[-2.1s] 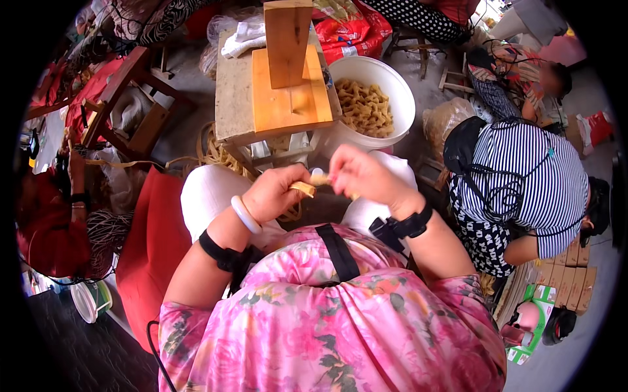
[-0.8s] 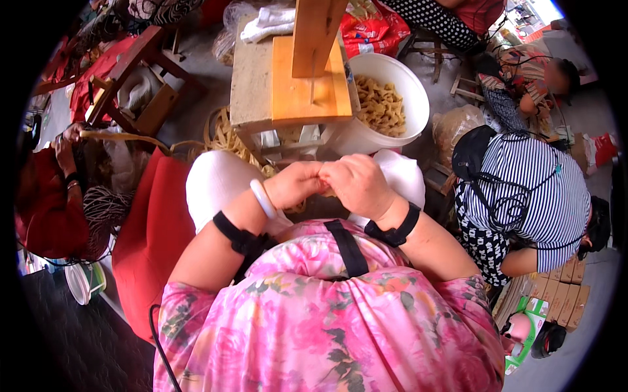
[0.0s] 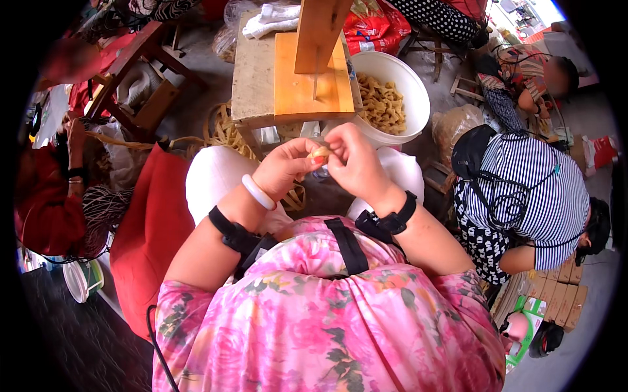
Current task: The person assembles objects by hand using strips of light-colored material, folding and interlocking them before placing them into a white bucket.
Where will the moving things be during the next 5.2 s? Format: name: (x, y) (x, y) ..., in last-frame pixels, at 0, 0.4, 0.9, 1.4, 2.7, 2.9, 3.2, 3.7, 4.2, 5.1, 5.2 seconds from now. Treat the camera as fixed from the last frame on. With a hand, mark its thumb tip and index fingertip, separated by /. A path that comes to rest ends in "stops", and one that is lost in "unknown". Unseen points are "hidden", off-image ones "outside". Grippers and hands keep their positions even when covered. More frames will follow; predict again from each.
long tan strip: (320, 154) (315, 151) (305, 175) (314, 166) (287, 87) (271, 88) (301, 116) (315, 142) (312, 158) (308, 75) (308, 75)
short knotted tan strip piece: hidden hidden hidden hidden (340, 86) (377, 100) (365, 123) (343, 156) (346, 183) (337, 87) (340, 87)
left hand: (316, 164)/(318, 155) (314, 159)/(317, 151) (306, 137)/(309, 145) (310, 146)/(308, 152) (284, 87)/(276, 88) (274, 92)/(270, 86) (303, 125)/(313, 133) (324, 159)/(319, 152) (317, 174)/(319, 163) (316, 87)/(315, 82) (315, 87)/(313, 82)
right hand: (331, 157)/(330, 141) (329, 161)/(328, 152) (320, 195)/(327, 196) (335, 173)/(342, 168) (350, 91)/(349, 85) (376, 91)/(372, 83) (368, 122)/(363, 112) (344, 170)/(339, 146) (327, 184)/(334, 176) (333, 89)/(335, 84) (333, 88)/(335, 83)

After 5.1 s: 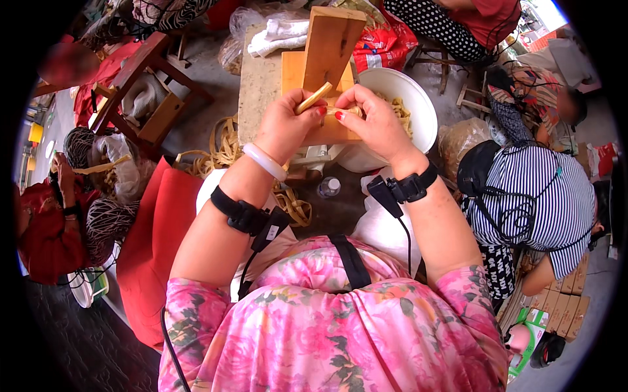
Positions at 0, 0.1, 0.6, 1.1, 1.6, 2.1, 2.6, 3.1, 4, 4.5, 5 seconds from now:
long tan strip: (314, 98) (314, 98) (307, 107) (319, 209) (307, 222) (330, 159) (333, 218) (338, 186) (320, 191) (324, 156) (322, 137)
short knotted tan strip piece: (343, 112) (347, 111) (386, 98) hidden hidden hidden hidden hidden hidden hidden hidden
left hand: (323, 111)/(321, 105) (321, 111)/(320, 105) (307, 119)/(307, 114) (314, 215)/(314, 205) (313, 210)/(317, 199) (295, 167)/(303, 167) (334, 208)/(340, 202) (328, 188)/(329, 175) (309, 167)/(310, 164) (310, 152)/(308, 159) (311, 140)/(305, 141)
right hand: (340, 114)/(342, 109) (340, 112)/(342, 107) (388, 97)/(391, 87) (332, 195)/(326, 186) (323, 218)/(315, 207) (375, 178)/(368, 170) (342, 204)/(343, 201) (337, 201)/(334, 180) (341, 196)/(343, 188) (352, 155)/(351, 149) (374, 115)/(372, 99)

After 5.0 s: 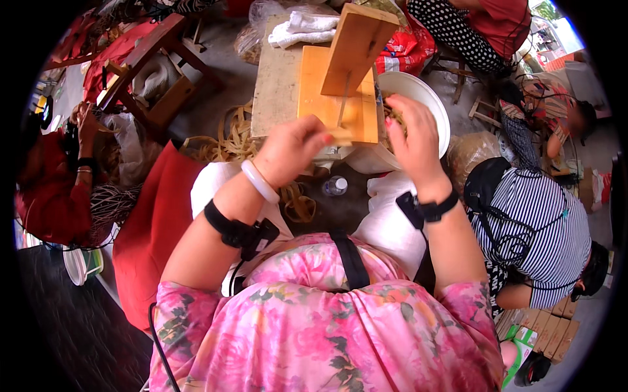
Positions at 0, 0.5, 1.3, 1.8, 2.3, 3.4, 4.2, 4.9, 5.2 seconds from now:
long tan strip: (339, 136) (320, 138) (344, 189) (350, 182) (343, 171) (340, 121) (304, 165) (347, 200) (342, 180)
left hand: (327, 137)/(320, 138) (312, 153)/(328, 142) (340, 197)/(346, 183) (340, 181)/(342, 167) (331, 176)/(338, 174) (327, 108)/(324, 123) (294, 161)/(314, 150) (339, 199)/(349, 188) (337, 189)/(337, 179)
right hand: (393, 120)/(393, 104) (374, 190)/(366, 179) (355, 176)/(354, 175) (347, 184)/(349, 169) (349, 179)/(353, 176) (369, 123)/(369, 118) (342, 199)/(332, 189) (352, 179)/(348, 176) (348, 187)/(351, 171)

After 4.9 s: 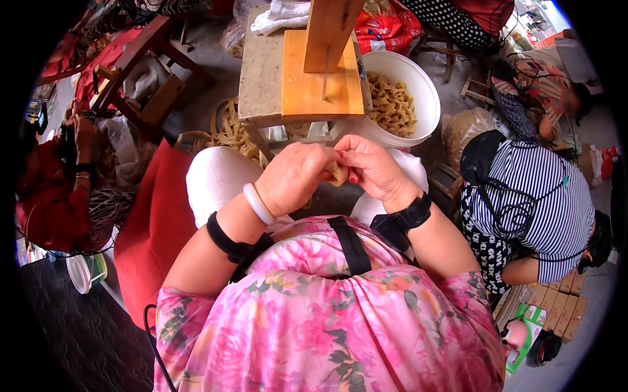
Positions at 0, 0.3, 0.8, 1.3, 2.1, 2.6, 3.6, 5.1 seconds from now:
long tan strip: (337, 173) (330, 156) (318, 153) (318, 170) (312, 170) (320, 86) (324, 147) (318, 147)
left hand: (328, 173)/(336, 160) (326, 165)/(326, 155) (317, 158)/(322, 149) (303, 141)/(310, 144) (310, 153)/(311, 149) (303, 86)/(298, 90) (313, 159)/(324, 144) (321, 157)/(329, 140)
right hand: (340, 153)/(335, 151) (337, 162)/(338, 145) (328, 161)/(329, 153) (348, 177)/(354, 190) (339, 176)/(341, 169) (347, 87)/(348, 83) (323, 197)/(314, 188) (340, 153)/(335, 143)

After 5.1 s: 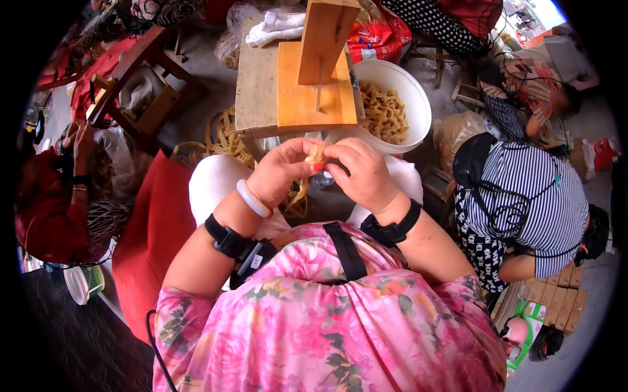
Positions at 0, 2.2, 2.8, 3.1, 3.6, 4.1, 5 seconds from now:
long tan strip: (314, 156) (326, 135) (315, 170) (324, 188) (330, 167) (313, 158) (312, 177)
left hand: (317, 165)/(324, 148) (315, 130)/(313, 130) (305, 168)/(318, 157) (324, 184)/(324, 176) (324, 173)/(324, 162) (317, 168)/(322, 162) (311, 156)/(309, 149)
right hand: (335, 161)/(330, 151) (342, 129)/(337, 114) (321, 192)/(315, 182) (329, 169)/(329, 168) (330, 173)/(325, 160) (334, 169)/(332, 163) (324, 182)/(328, 174)

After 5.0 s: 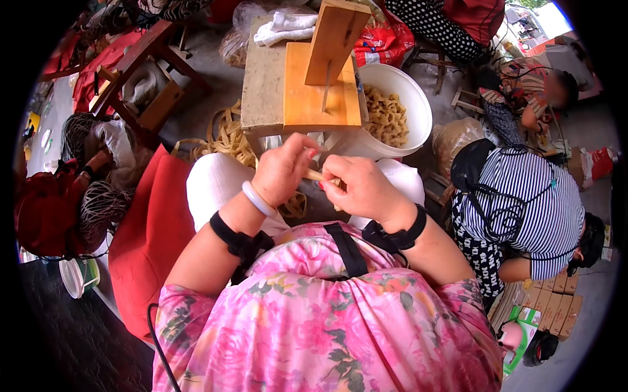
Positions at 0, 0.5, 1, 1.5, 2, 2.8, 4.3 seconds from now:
long tan strip: (316, 176) (322, 93) (306, 166) (293, 164) hidden hidden hidden
left hand: (316, 155)/(314, 149) (308, 90)/(303, 94) (296, 162)/(297, 168) (280, 147)/(282, 143) (198, 142)/(203, 138) (258, 171)/(259, 167) (201, 131)/(254, 125)
right hand: (329, 181)/(332, 174) (347, 103)/(348, 98) (410, 119)/(411, 109) (418, 166)/(413, 155) (405, 161)/(398, 154) (391, 156)/(386, 155) (288, 250)/(280, 250)

